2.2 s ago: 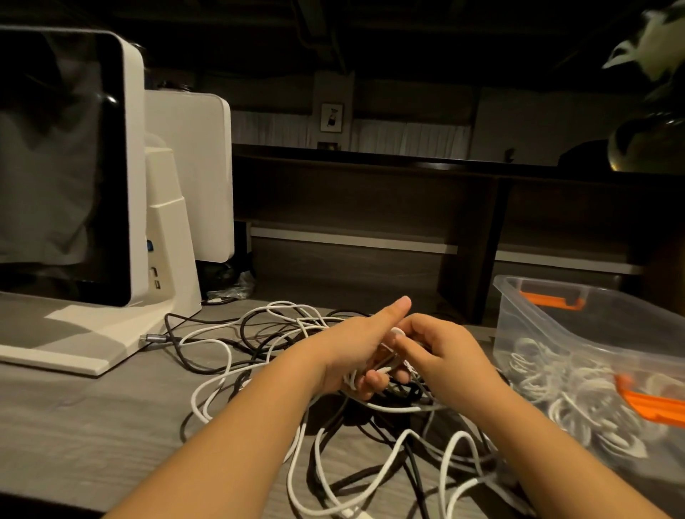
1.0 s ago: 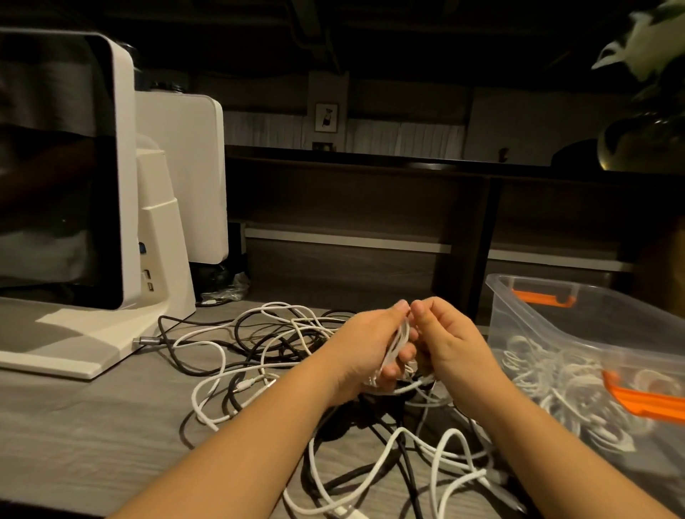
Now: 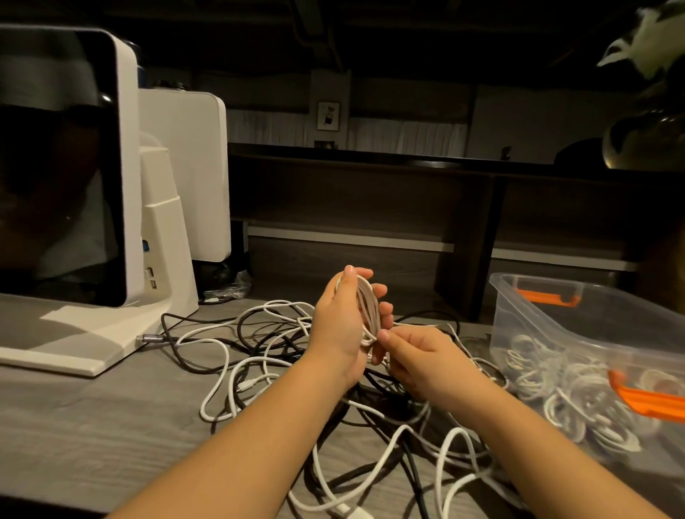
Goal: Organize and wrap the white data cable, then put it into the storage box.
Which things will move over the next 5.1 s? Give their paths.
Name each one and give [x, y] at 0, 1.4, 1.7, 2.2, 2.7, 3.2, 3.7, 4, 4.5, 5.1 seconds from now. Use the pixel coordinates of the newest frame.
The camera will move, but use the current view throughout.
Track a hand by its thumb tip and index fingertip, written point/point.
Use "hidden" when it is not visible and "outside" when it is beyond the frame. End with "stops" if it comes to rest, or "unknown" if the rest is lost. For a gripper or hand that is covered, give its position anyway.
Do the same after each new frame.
white data cable: [368, 312] [340, 333] [375, 341] [383, 365] [382, 365] [397, 334] [370, 306] [374, 310] [327, 291] [308, 287]
left hand: [348, 267]/[374, 272] [320, 242]/[341, 263] [381, 285]/[399, 330] [418, 303]/[423, 351] [432, 354]/[431, 355] [416, 315]/[422, 336] [363, 268]/[393, 287] [360, 269]/[389, 278] [298, 255]/[326, 255] [284, 252]/[303, 247]
right hand: [374, 329]/[373, 365] [369, 364]/[355, 366] [381, 336]/[372, 338] [399, 323]/[387, 334] [396, 324]/[395, 342] [410, 308]/[407, 323] [420, 301]/[418, 311] [386, 323]/[386, 347] [390, 337]/[386, 339] [366, 367]/[354, 368]

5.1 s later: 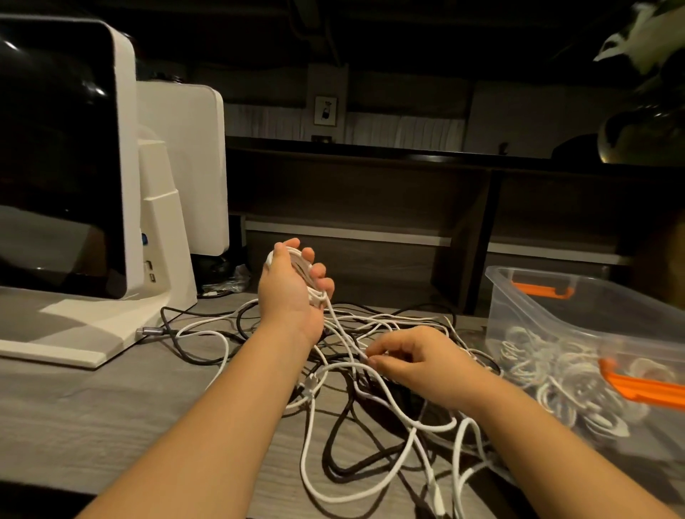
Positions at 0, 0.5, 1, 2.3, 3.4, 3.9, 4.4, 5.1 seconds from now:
white data cable: [307, 279] [371, 307] [384, 355] [354, 299] [309, 275] [365, 298] [393, 343] [393, 368]
left hand: [282, 245]/[302, 240] [365, 263]/[389, 312] [428, 333]/[432, 340] [344, 259]/[367, 273] [290, 240]/[306, 237] [355, 252]/[381, 280] [429, 357]/[415, 359] [443, 319]/[418, 311]
right hand: [364, 358]/[353, 359] [382, 317]/[367, 319] [394, 318]/[389, 317] [405, 299]/[398, 311] [363, 332]/[359, 339] [379, 315]/[367, 325] [391, 308]/[394, 313] [389, 333]/[389, 349]

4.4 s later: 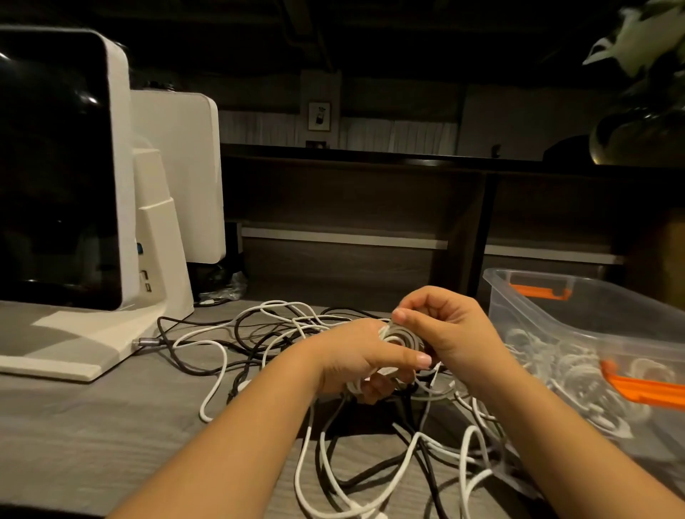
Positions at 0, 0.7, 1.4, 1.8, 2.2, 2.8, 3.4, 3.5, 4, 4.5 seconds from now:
white data cable: [394, 348] [394, 373] [400, 348] [407, 349] [415, 329] [410, 318] [350, 300] [351, 302] [384, 334] [418, 358]
left hand: [431, 361]/[416, 364] [443, 323]/[418, 315] [435, 359]/[418, 377] [406, 349]/[418, 357] [413, 322]/[428, 340] [412, 307]/[423, 319] [347, 293]/[360, 299] [346, 293]/[360, 301] [385, 311]/[389, 332] [423, 358]/[420, 374]
right hand: [391, 313]/[394, 317] [390, 338]/[390, 354] [390, 309]/[406, 334] [405, 306]/[406, 316] [422, 282]/[416, 290] [412, 299]/[411, 317] [371, 341]/[382, 364] [377, 347]/[385, 365] [390, 315]/[380, 323] [399, 324]/[403, 331]

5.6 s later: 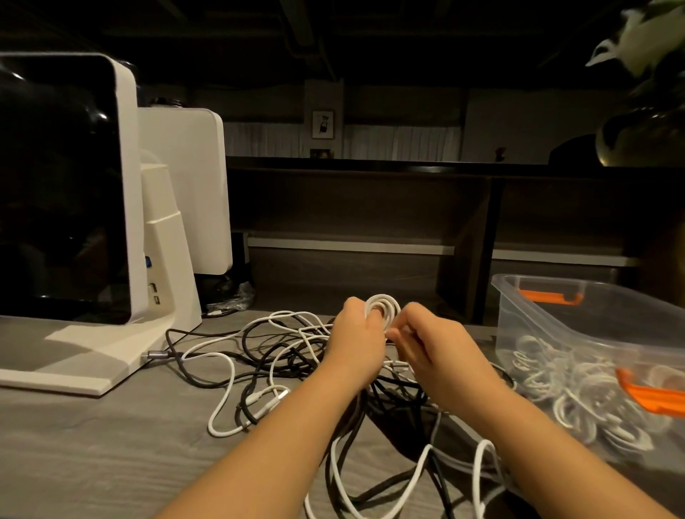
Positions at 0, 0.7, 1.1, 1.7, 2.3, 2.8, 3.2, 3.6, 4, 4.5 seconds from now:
white data cable: [382, 315] [403, 313] [408, 319] [417, 313] [471, 286] [634, 272] [620, 307] [607, 342] stops
white data cable: hidden hidden hidden hidden hidden hidden hidden hidden [409, 356] [418, 367]
left hand: [374, 300]/[380, 315] [402, 304]/[409, 317] [406, 310]/[413, 305] [410, 306]/[426, 288] [462, 280]/[466, 258] [616, 273]/[624, 251] [505, 277]/[533, 272] [403, 316]/[424, 311] [399, 330]/[403, 351] [413, 342]/[417, 356]
right hand: [386, 328]/[391, 339] [402, 315]/[418, 319] [397, 324]/[395, 327] [416, 321]/[409, 306] [461, 281]/[467, 266] [628, 278]/[620, 257] [517, 277]/[499, 267] [417, 317]/[403, 319] [424, 356]/[426, 364] [451, 397]/[442, 401]

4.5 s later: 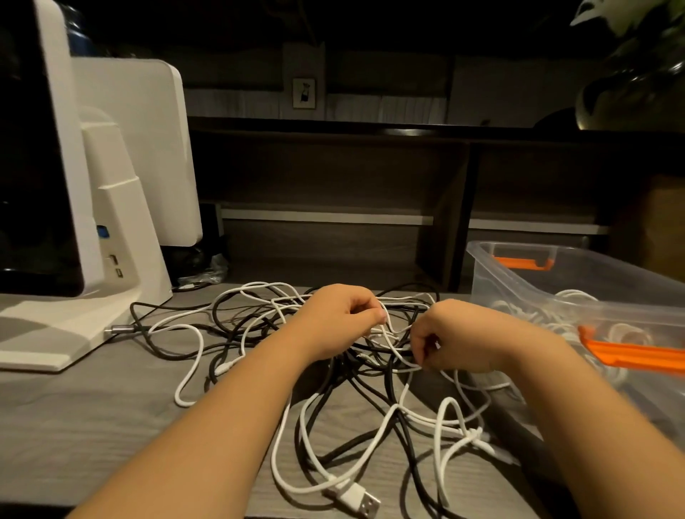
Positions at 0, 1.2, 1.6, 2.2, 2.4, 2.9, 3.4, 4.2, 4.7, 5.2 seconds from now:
white data cable: [392, 334] [385, 260] [364, 262] [365, 281] [366, 290] [326, 289] [325, 317] [368, 337] [380, 315] [370, 264]
left hand: [388, 309]/[391, 323] [363, 250]/[382, 289] [350, 262]/[396, 264] [357, 261]/[383, 270] [354, 259]/[379, 269] [260, 224]/[284, 219] [281, 235]/[302, 230] [388, 290]/[394, 332] [387, 286]/[397, 317] [343, 246]/[370, 251]
right hand: [424, 361]/[415, 366] [401, 265]/[398, 282] [384, 283]/[379, 304] [357, 297]/[356, 309] [358, 293]/[360, 320] [378, 305]/[382, 329] [360, 331]/[352, 332] [380, 302]/[378, 305] [387, 283]/[383, 298] [390, 314]/[381, 306]

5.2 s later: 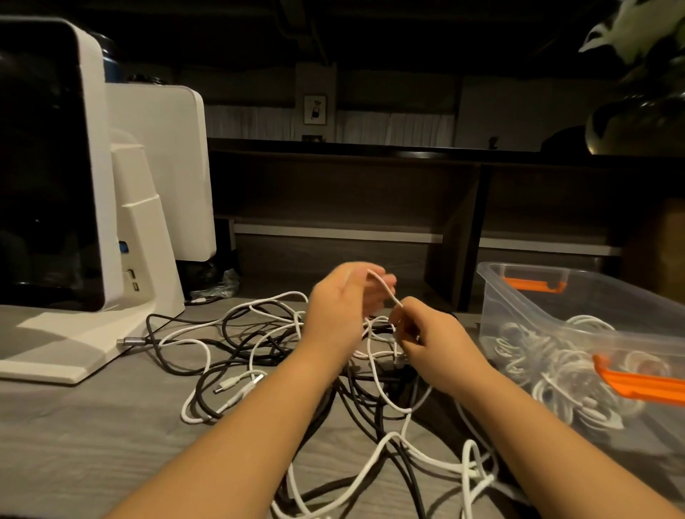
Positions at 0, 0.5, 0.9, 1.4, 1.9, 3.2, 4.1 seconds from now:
white data cable: [382, 284] [316, 273] [336, 291] [337, 323] [340, 340] [393, 323] [287, 270]
left hand: [356, 266]/[383, 271] [275, 248]/[303, 241] [322, 253]/[334, 241] [289, 252]/[314, 251] [320, 259]/[344, 273] [394, 300]/[401, 325] [241, 242]/[267, 233]
right hand: [401, 334]/[392, 326] [402, 329]/[400, 295] [358, 343]/[362, 359] [352, 345]/[359, 354] [356, 355]/[351, 364] [400, 309]/[390, 321] [434, 334]/[418, 330]

